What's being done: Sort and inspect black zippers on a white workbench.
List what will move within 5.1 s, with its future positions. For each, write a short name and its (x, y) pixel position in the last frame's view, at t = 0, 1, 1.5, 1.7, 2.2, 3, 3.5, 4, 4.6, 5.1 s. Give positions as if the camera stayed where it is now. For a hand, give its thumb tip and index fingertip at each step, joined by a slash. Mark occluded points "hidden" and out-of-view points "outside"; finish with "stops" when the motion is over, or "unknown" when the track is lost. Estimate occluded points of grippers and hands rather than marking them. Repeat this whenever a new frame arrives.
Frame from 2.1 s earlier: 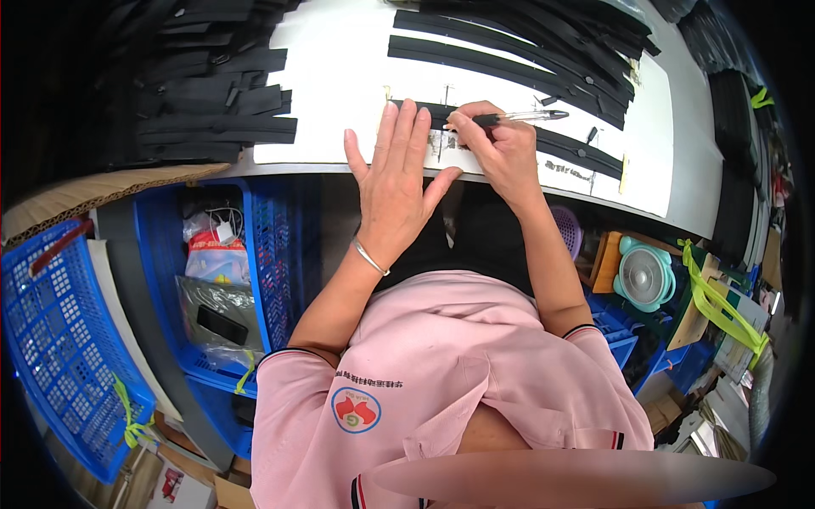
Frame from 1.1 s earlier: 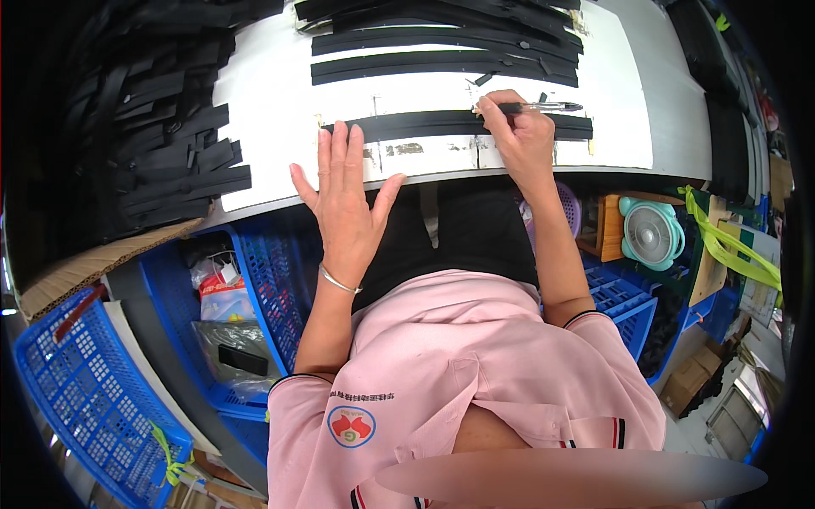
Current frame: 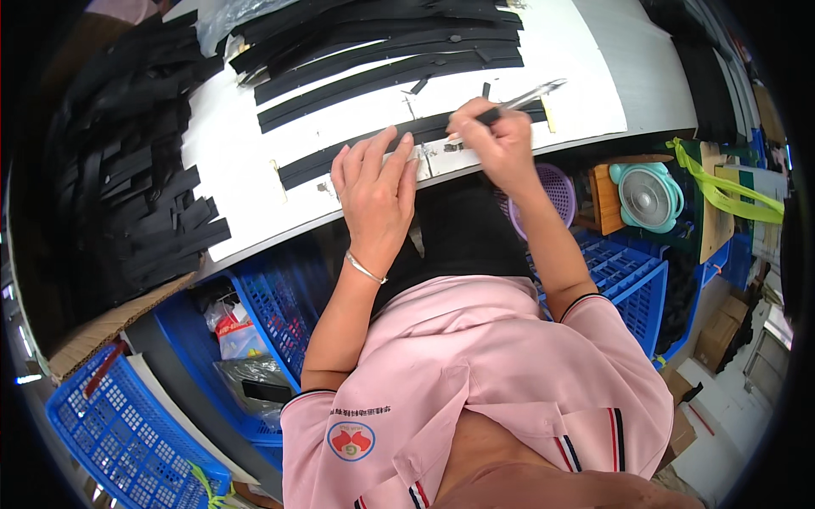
black and clear pen: (507, 108) (539, 97) (534, 96) (552, 99) (568, 100) (569, 97) (568, 94) (571, 97) (457, 187) (461, 199)
black zipper: (413, 132) (411, 133) (408, 132) (406, 134) (396, 78) stops
black zipper: hidden hidden hidden hidden (150, 267) (179, 237) (196, 224) (198, 231) (309, 162) (335, 156)
left hand: (412, 164)/(409, 141) (484, 126)/(487, 115) (484, 124)/(486, 112) (486, 128)/(492, 103) (413, 89)/(386, 48) (202, 170)/(162, 201) (182, 186)/(153, 204) (255, 205)/(217, 186) (435, 187)/(387, 138) (435, 194)/(398, 140)
right hand: (455, 123)/(449, 130) (503, 94)/(502, 101) (501, 106)/(502, 112) (517, 105)/(514, 116) (532, 97)/(524, 101) (530, 92)/(522, 95) (530, 91)/(521, 91) (533, 87)/(524, 83) (440, 165)/(434, 135) (439, 187)/(435, 153)

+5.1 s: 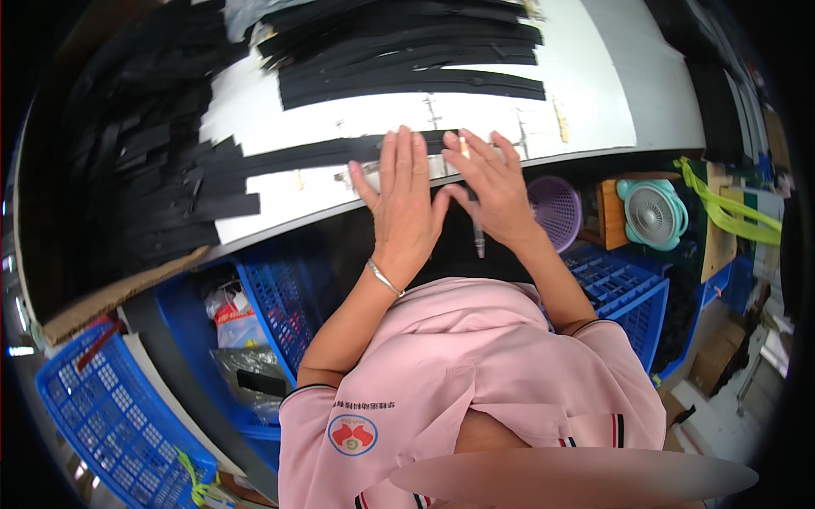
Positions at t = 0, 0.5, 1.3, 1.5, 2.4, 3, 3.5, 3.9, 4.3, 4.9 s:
black and clear pen: (472, 200) (568, 165) (476, 134) (414, 118) (405, 127) (495, 105) (488, 107) (491, 109) (480, 113) (567, 96)
black zipper: (354, 149) (420, 132) (418, 131) (420, 131) (418, 129) (421, 131) (424, 132) (421, 133) (422, 132) (433, 128)
left hand: (447, 194)/(415, 138) (424, 189)/(382, 143) (385, 196)/(332, 158) stops
right hand: (452, 188)/(451, 153) (546, 143)/(552, 117) (431, 129)/(420, 119) (366, 133)/(365, 128) (364, 145)/(364, 147) (441, 109)/(438, 116) (442, 113)/(449, 119) (446, 114)/(449, 119) (444, 125)/(445, 130) (532, 96)/(521, 105)

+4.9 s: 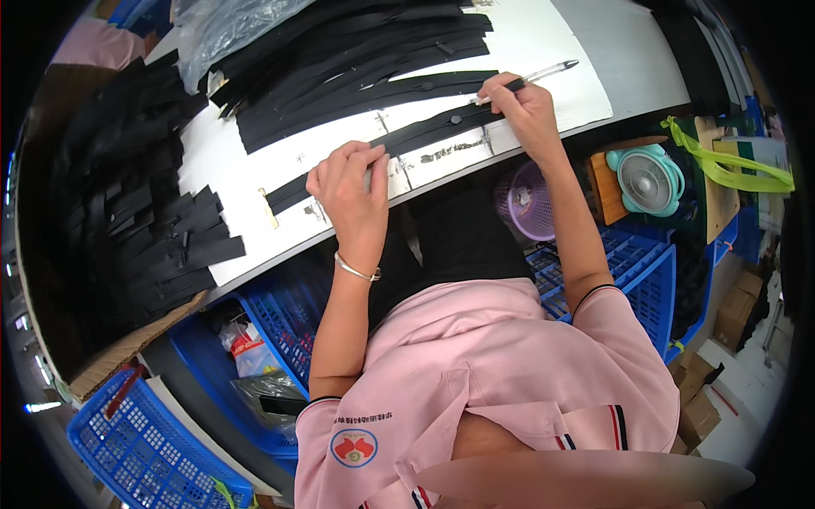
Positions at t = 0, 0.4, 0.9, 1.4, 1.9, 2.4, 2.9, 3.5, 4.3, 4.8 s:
black and clear pen: (526, 80) (513, 87) (512, 92) (540, 93) (542, 87) (534, 87) (467, 178) (522, 163) (361, 139) (360, 140)
black zipper: (395, 141) (392, 146) (395, 144) (381, 103) (358, 80) stops
black zipper: hidden hidden hidden hidden (173, 270) (170, 256) (351, 177) (377, 155) (343, 175) (341, 177)
left hand: (382, 160)/(380, 154) (462, 127)/(460, 117) (461, 126)/(460, 116) (452, 96)/(432, 47) (307, 176)/(302, 132) (224, 228)/(221, 212) (417, 139)/(420, 118) (357, 203)/(328, 175) (348, 208)/(312, 184) (348, 207)/(312, 185)
right hand: (489, 88)/(480, 100) (477, 93)/(473, 100) (481, 105)/(481, 115) (501, 100)/(496, 110) (503, 89)/(493, 98) (494, 89)/(485, 96) (456, 146)/(449, 123) (515, 130)/(510, 109) (322, 162)/(331, 162) (325, 166)/(331, 167)

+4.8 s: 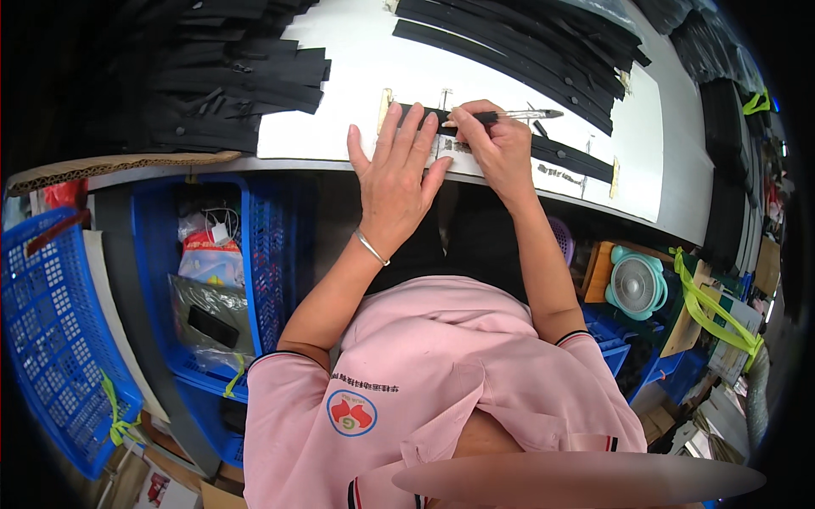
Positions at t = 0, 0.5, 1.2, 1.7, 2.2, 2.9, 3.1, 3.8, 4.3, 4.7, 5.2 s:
black and clear pen: (503, 117) (515, 130) (569, 141) (572, 149) (562, 147) (622, 166) (616, 163) (610, 165) (631, 184) (629, 181) (626, 177)
black zipper: (509, 136) (510, 138) (511, 139) (509, 140) (511, 140) (522, 141) (514, 142) (509, 141) (508, 118) (519, 90) (519, 90)
left hand: (445, 162)/(432, 121) (440, 163)/(430, 120) (439, 163)/(431, 120) (508, 148)/(512, 140) (507, 146)/(511, 139) (541, 161)/(548, 152) (562, 164)/(570, 156) (559, 163)/(568, 155) (547, 165)/(553, 134) (423, 110)/(453, 84) (307, 107)/(315, 83)
right hand: (459, 115)/(457, 119) (470, 129)/(467, 133) (534, 127)/(533, 130) (536, 130)/(534, 138) (527, 139)/(527, 146) (596, 148)/(588, 150) (592, 148)/(584, 152) (584, 156)/(580, 162) (605, 166)/(596, 168) (605, 161)/(596, 161) (601, 158)/(592, 158)

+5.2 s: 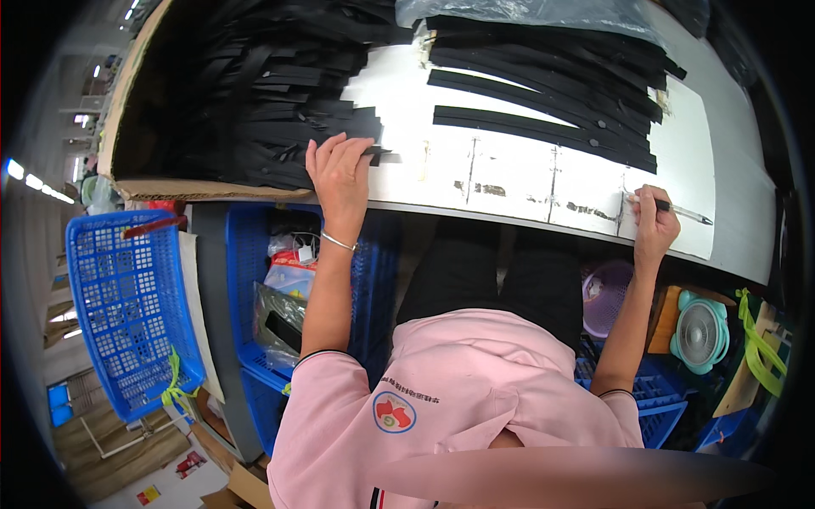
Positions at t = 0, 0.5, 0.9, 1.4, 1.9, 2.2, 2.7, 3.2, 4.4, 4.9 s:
black and clear pen: (671, 207) (587, 237) (629, 252) (643, 253) (646, 251) (648, 248) (540, 156) (525, 160) (602, 176) (595, 180)
black zipper: (293, 148) (478, 162) (541, 176) (537, 180) (542, 176) (524, 176) (515, 175) (509, 171) (539, 178) (545, 177)
black zipper: hidden hidden (339, 153) (339, 153) (301, 153) (314, 149) stops
left hand: (365, 156)/(369, 136) (546, 184)/(557, 154) (517, 193)/(523, 157) (470, 207)/(458, 162) (437, 180)/(406, 138) (474, 208)/(457, 163) (474, 205)/(457, 163) (476, 204)/(462, 163) (467, 203)/(459, 166) (536, 189)/(537, 179)
right hand: (643, 189)/(636, 190) (587, 202)/(591, 177) (625, 222)/(638, 201) (642, 225)/(651, 208) (647, 225)/(654, 208) (650, 224)/(655, 204) (499, 152)/(497, 152) (486, 154)/(487, 155) (571, 163)/(569, 175) (565, 164)/(564, 174)

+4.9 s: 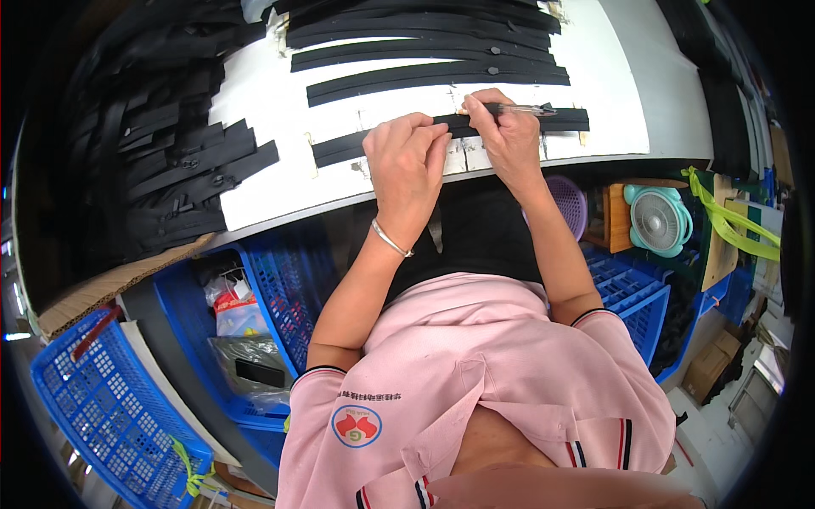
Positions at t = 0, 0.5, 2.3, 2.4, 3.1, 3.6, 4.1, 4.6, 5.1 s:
black and clear pen: (506, 109) (499, 112) (574, 115) (572, 116) (572, 118) (605, 131) (594, 143) (570, 134) (561, 132)
black zipper: (450, 126) (452, 125) (459, 125) (456, 125) (450, 127) (447, 108) (443, 90) (429, 98) (428, 78)
black zipper: (197, 190) (197, 190) (197, 190) (197, 190) (197, 190) (197, 190) (197, 190) (184, 198) (357, 145)
left hand: (443, 140)/(441, 129) (443, 140)/(440, 133) (522, 129)/(522, 120) (523, 130)/(523, 121) (522, 129)/(522, 120) (505, 142)/(502, 110) (328, 155)/(331, 125) (273, 157)/(275, 145) (497, 123)/(501, 106)
right hand: (467, 104)/(469, 114) (466, 119)/(467, 126) (540, 107)/(538, 107) (540, 108)/(537, 106) (539, 113)/(537, 121) (571, 115)/(561, 122) (563, 107)/(558, 92) (545, 106)/(540, 87) (540, 108)/(538, 88)

